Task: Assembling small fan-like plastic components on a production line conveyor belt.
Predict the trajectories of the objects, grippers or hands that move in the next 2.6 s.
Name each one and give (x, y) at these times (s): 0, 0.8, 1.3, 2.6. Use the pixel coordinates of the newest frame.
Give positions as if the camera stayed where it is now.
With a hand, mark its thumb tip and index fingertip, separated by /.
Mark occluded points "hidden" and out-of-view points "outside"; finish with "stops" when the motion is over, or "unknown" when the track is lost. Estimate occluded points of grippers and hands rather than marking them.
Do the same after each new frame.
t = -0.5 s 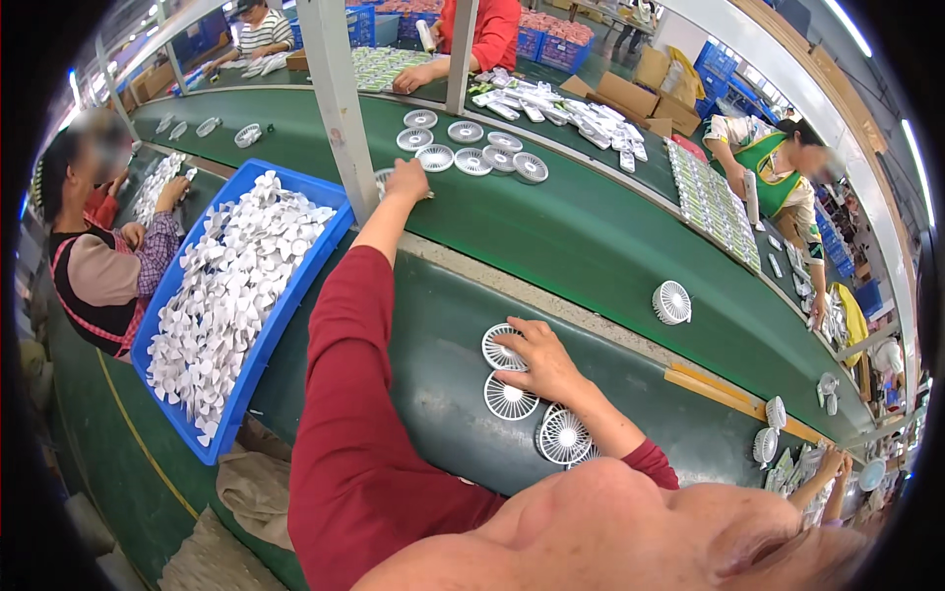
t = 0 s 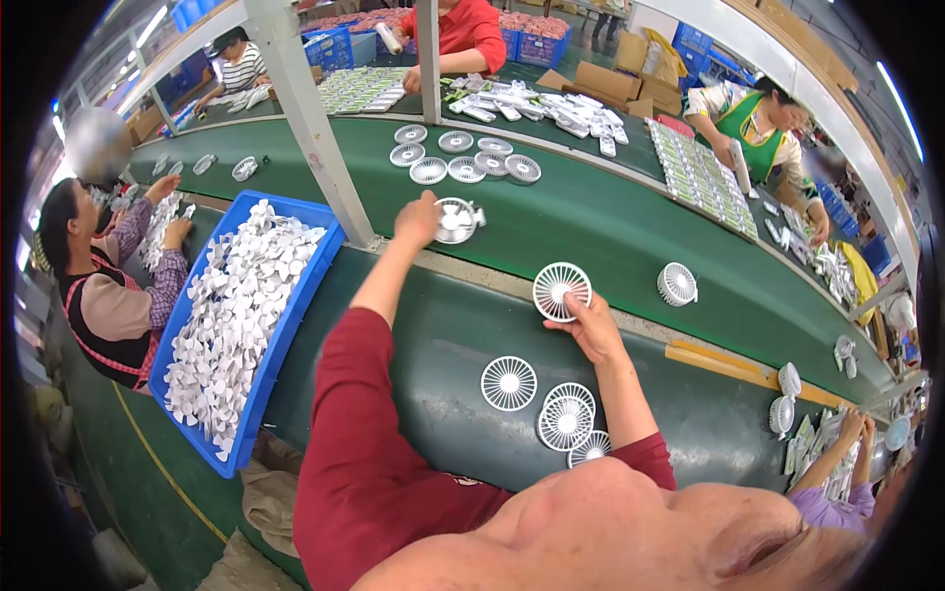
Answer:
white fan head housing with blades and wired circuit board: (453, 220) (559, 271) (547, 279) (549, 286)
round white fan grille cover: (561, 291) (582, 286) (559, 287) (562, 290)
left hand: (436, 206)/(429, 204) (547, 277)/(553, 266) (540, 272)/(554, 260) (542, 263)/(550, 241)
right hand: (565, 292)/(555, 283) (592, 282)/(597, 256) (572, 283)/(572, 258) unknown

